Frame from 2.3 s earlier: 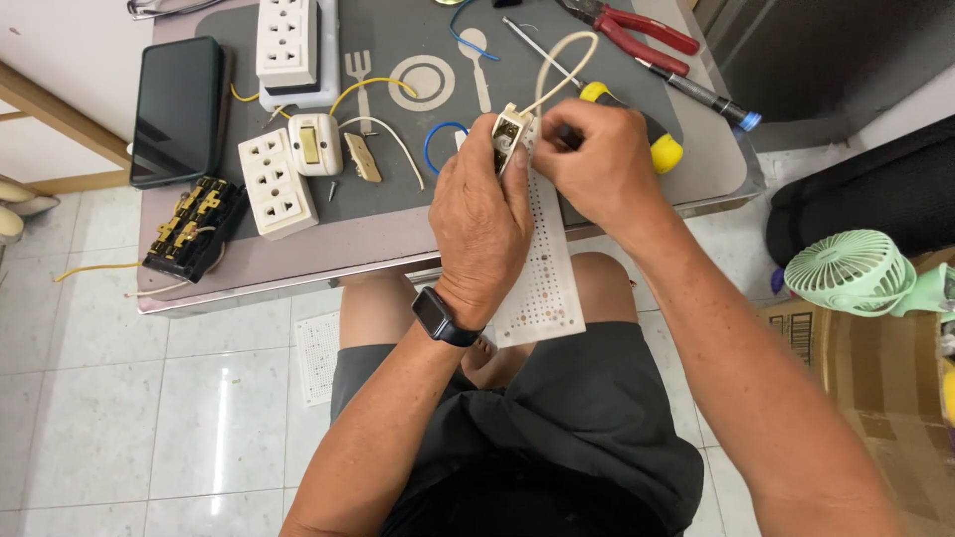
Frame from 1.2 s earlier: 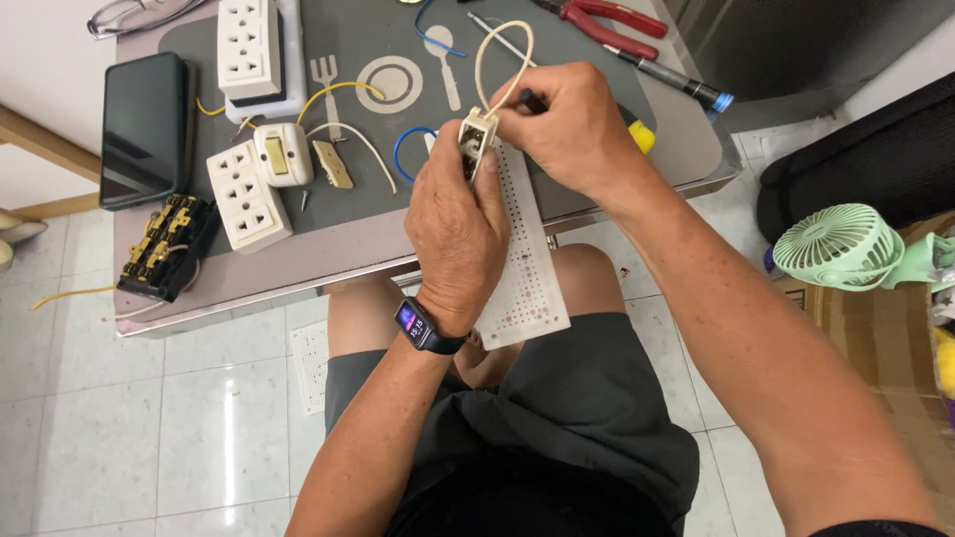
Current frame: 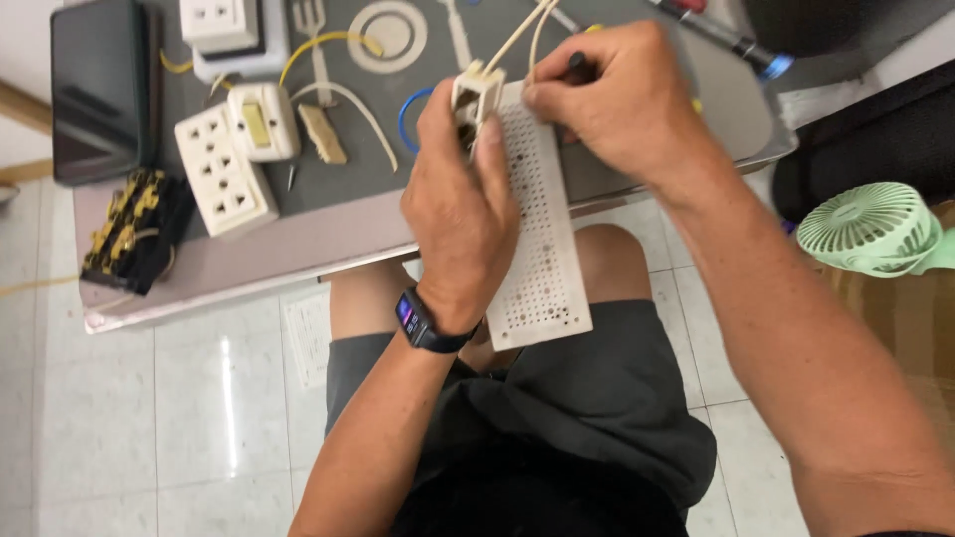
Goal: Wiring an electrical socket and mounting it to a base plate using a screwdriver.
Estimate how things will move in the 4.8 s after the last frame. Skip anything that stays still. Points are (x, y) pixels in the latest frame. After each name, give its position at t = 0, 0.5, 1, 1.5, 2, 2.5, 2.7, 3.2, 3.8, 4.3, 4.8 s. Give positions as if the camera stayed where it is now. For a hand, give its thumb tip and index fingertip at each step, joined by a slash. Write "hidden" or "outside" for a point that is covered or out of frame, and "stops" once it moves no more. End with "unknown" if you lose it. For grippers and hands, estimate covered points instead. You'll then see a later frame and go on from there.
small white socket block with wires: (473, 104) (478, 109) (466, 100) outside outside (549, 9) (558, 14) outside outside (552, 5) (474, 57)
white perforated base plate: (534, 224) (539, 213) (518, 196) (508, 186) (459, 165) (459, 180) (461, 180) (456, 176) (470, 182) (537, 202) (549, 202)
small black screwdriver: (579, 67) (592, 88) (567, 94) (584, 89) (582, 74) (558, 103) (557, 108) (569, 129) (574, 123) hidden hidden
left hand: (484, 128)/(452, 84) (488, 135)/(468, 93) (474, 112)/(455, 70) outside outside/(543, 24) (583, 43)/(562, 38) (586, 49)/(577, 35) (562, 45)/(561, 43) (567, 35)/(531, 38) (570, 19)/(512, 46) (484, 93)/(491, 46)
right hand: (521, 95)/(527, 93) (563, 119)/(531, 70) (495, 117)/(509, 91) (543, 98)/(551, 131) (526, 90)/(568, 125) (535, 120)/(547, 117) (534, 118)/(548, 125) (547, 139)/(554, 128) (547, 144)/(541, 118) (562, 182)/(548, 112) (585, 154)/(549, 113)

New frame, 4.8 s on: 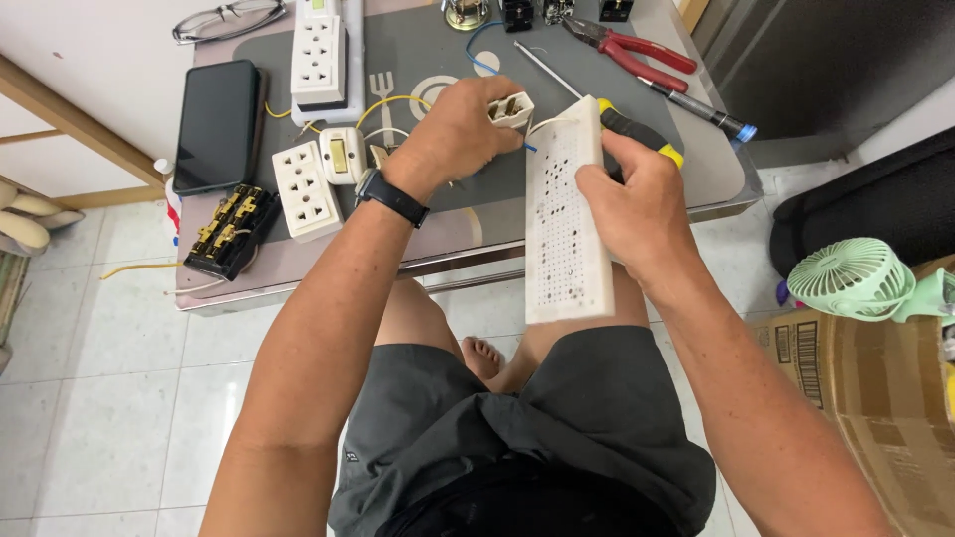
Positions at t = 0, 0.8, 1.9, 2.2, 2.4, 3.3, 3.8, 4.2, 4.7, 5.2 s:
small white socket block with wires: (510, 110) (526, 113) hidden hidden hidden (559, 96) (583, 182) (579, 244) (572, 294) (559, 308)
white perforated base plate: (566, 213) (525, 198) (522, 204) (515, 199) (501, 199) (592, 149) (479, 243) (538, 309) (555, 348) (563, 359)
small black screwdriver: hidden (644, 165) (608, 137) (612, 131) (608, 135) (633, 268) (652, 253) (670, 245) (653, 322) (664, 332)
left hand: (517, 137)/(524, 104) (567, 116)/(545, 130) (571, 131)/(538, 123) (573, 107)/(537, 142) (535, 131)/(500, 136) (538, 176)/(549, 203) (600, 246)/(571, 248) (561, 309)/(551, 219) (544, 302)/(555, 270) (534, 320)/(540, 280)
right hand: (594, 174)/(567, 148) (606, 164)/(595, 145) (567, 149)/(563, 112) (567, 117)/(559, 110) (573, 130)/(563, 130) (614, 252)/(613, 259) (601, 225)/(581, 231) (628, 225)/(636, 270) (595, 324)/(577, 246) (600, 327)/(583, 260)

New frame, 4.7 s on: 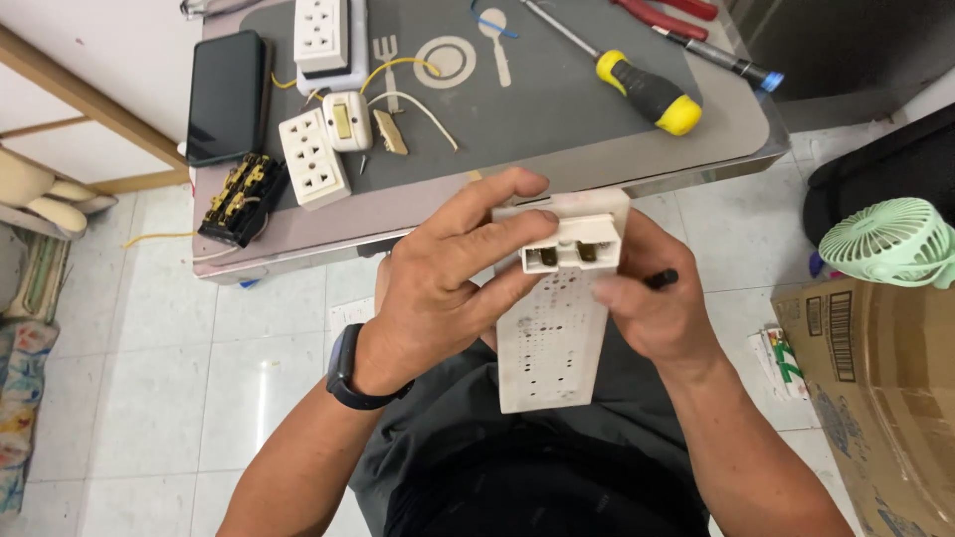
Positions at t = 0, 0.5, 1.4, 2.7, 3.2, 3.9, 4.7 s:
small white socket block with wires: (570, 248) (557, 263) (554, 93) (518, 86) (517, 81) (514, 73) hidden
white perforated base plate: (555, 306) (564, 317) (582, 194) (557, 174) (557, 166) (549, 159) (550, 174)
small black screwdriver: (660, 279) (674, 289) (658, 97) (553, 73) stops
precision screwdriver with blue cap: (721, 58) (721, 58) (721, 58) hidden (725, 57) (451, 32) (366, 63)
left hand: (543, 258)/(552, 222) (533, 277)/(537, 233) (552, 119)/(549, 68) (507, 103)/(511, 70) (499, 114)/(506, 63) (495, 98)/(497, 64) (486, 112)/(501, 118)
right hand: (597, 281)/(580, 203) (603, 285)/(587, 217) (583, 90)/(575, 104) (680, 71)/(640, 35) (755, 78)/(758, 61) (484, 17)/(497, 2) (370, 67)/(382, 57)

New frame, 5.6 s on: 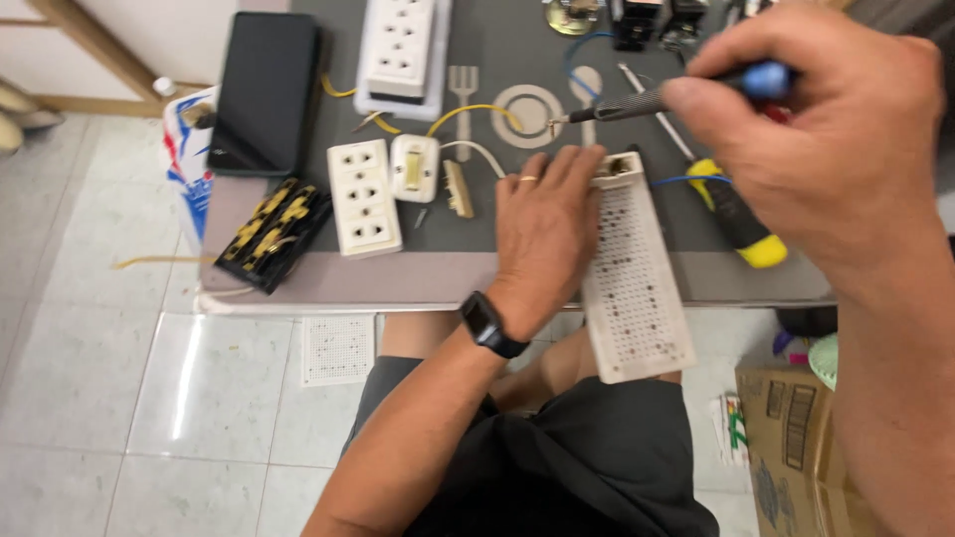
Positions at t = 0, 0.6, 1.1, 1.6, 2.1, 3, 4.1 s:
white perforated base plate: (633, 268) (639, 256) (637, 239) (636, 239) (632, 237) (631, 242) (636, 251)
precision screwdriver with blue cap: (664, 101) (749, 150) (715, 160) (721, 171) (691, 139) (681, 136) (645, 143)
small metal screw: (554, 127) (616, 184) (608, 197) (611, 202) hidden hidden hidden
right hand: (669, 74)/(697, 79) (783, 134)/(792, 128) (735, 155)/(744, 142) (735, 182)/(746, 151) (685, 145)/(692, 141) (673, 138)/(686, 142) (642, 157)/(717, 148)

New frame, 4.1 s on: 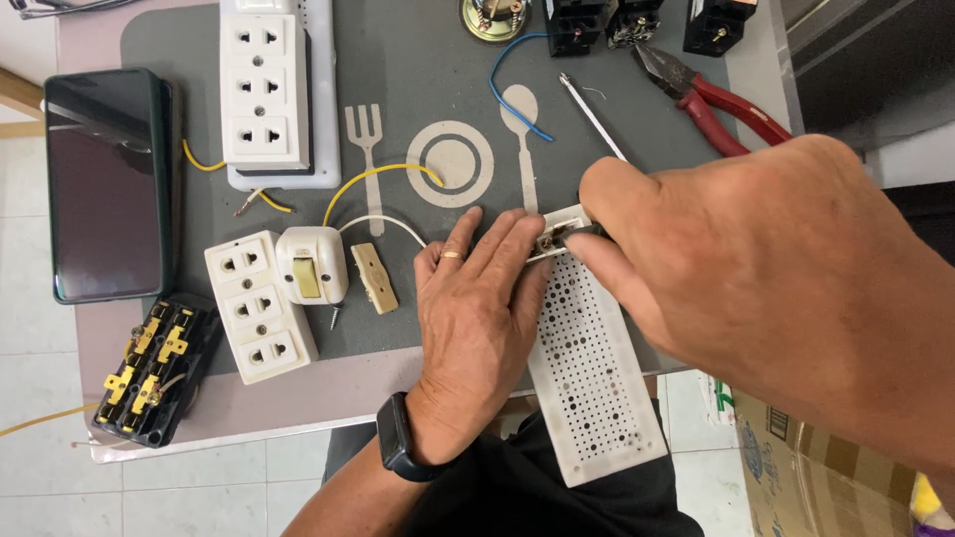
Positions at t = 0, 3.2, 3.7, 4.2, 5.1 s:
precision screwdriver with blue cap: (585, 233) (605, 200) (608, 198) (611, 195) (616, 187)
left hand: (543, 260)/(538, 221) (563, 255)/(558, 246) (565, 256)/(562, 246) (561, 252)/(556, 247) (559, 252)/(530, 252)
right hand: (584, 245)/(674, 249) (601, 216)/(627, 188) unknown

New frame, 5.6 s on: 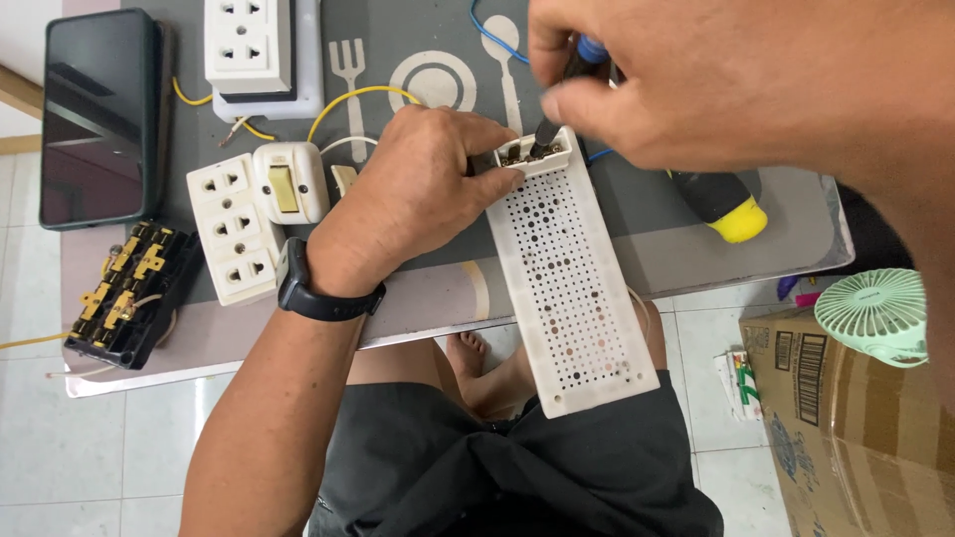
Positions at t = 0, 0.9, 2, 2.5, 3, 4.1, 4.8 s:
small white socket block with wires: (533, 155) (541, 159) (525, 173) (525, 179) (497, 109) (467, 162) (467, 162)
white perforated base plate: (569, 276) (573, 276) (568, 290) (570, 284) (535, 216) (521, 271) (521, 271)
precision screwdriver with blue cap: (570, 90) (575, 95) (593, 93) (590, 100) hidden (763, 188) (903, 328)
white switch with yellow and white wires: (289, 182) (289, 182) (289, 182) (289, 182) hidden (295, 153) (349, 226)
left hand: (519, 175)/(508, 155) (518, 167)/(479, 185) (512, 177)/(475, 184) (521, 164)/(503, 173) (442, 104)/(457, 93) (307, 175)/(266, 96) (367, 261)/(364, 133)
right hand: (558, 93)/(576, 86) (559, 99)/(590, 88) (577, 88)/(613, 61) (591, 72)/(638, 88) outside (761, 226)/(787, 175) (487, 323)/(528, 185)

